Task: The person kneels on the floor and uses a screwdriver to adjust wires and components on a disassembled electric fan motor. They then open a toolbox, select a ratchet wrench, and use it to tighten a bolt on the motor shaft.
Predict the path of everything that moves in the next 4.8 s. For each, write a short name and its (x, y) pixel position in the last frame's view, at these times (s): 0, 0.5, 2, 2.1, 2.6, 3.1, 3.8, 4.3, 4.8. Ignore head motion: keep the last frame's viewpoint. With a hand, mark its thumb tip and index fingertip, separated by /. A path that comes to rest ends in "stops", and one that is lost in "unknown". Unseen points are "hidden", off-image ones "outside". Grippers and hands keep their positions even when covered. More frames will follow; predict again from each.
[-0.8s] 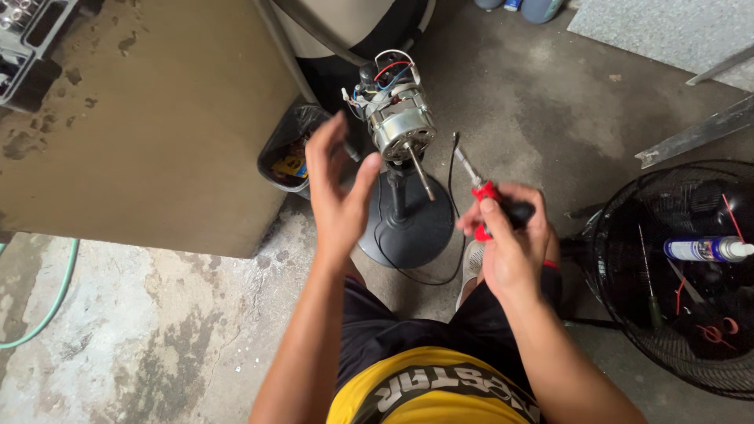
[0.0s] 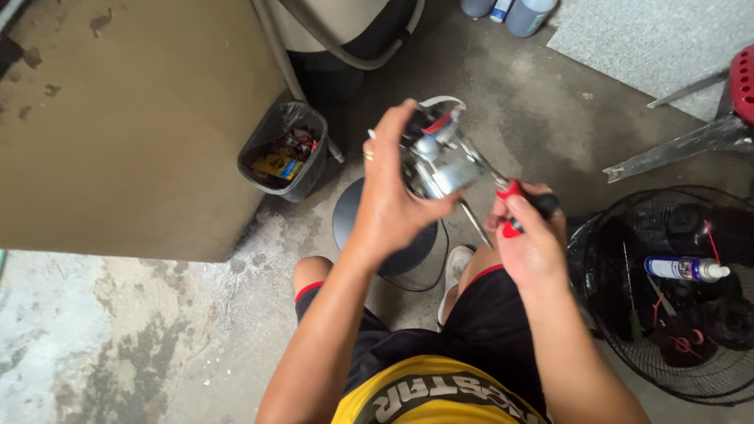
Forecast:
stand fan with exposed silver motor: (438, 165) (487, 210) (440, 176) (442, 176) (436, 176) (436, 173) (427, 171) stops
red and black ratchet screwdriver: (514, 197) (546, 232) (505, 209) (506, 210) (506, 207) (512, 205) (498, 210) (495, 209) (506, 207)
small metal socket bit: (470, 150) (517, 197) (468, 156) (467, 155) (458, 155) (462, 155) (452, 162) (450, 158) (455, 155)
left hand: (455, 196)/(408, 102) (490, 235)/(457, 148) (450, 205)/(406, 120) (449, 203)/(405, 121) (446, 204)/(399, 122) (444, 206)/(402, 120) (436, 208)/(392, 121) (435, 207)/(390, 114) (437, 206)/(390, 111)
right hand: (515, 203)/(518, 190) (546, 246)/(554, 224) (519, 208)/(512, 207) (517, 209)/(507, 206) (494, 215)/(515, 197) (501, 213)/(516, 196) (485, 224)/(504, 202) (502, 210)/(508, 199) (501, 223)/(519, 206)

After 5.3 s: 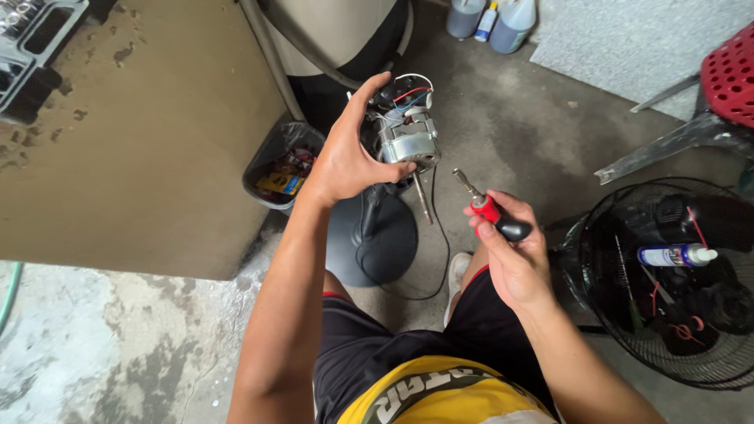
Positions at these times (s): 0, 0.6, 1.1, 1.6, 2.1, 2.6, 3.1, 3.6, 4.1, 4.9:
stand fan with exposed silver motor: (406, 137) (370, 130) stops
red and black ratchet screwdriver: (488, 211) (403, 236) (326, 260) (341, 267) (312, 254) (312, 254) (309, 254) (298, 254) stops
small metal socket bit: (459, 175) (372, 207) (206, 224) hidden hidden hidden hidden hidden hidden hidden
left hand: (408, 167)/(383, 70) (341, 205)/(343, 184) (173, 216)/(193, 206) outside outside outside outside outside outside outside
right hand: (484, 228)/(491, 195) (407, 238)/(413, 227) (315, 257)/(306, 249) (335, 265)/(328, 257) (304, 252)/(300, 244) (306, 253)/(301, 244) (301, 252)/(296, 245) (290, 253)/(287, 244) stops

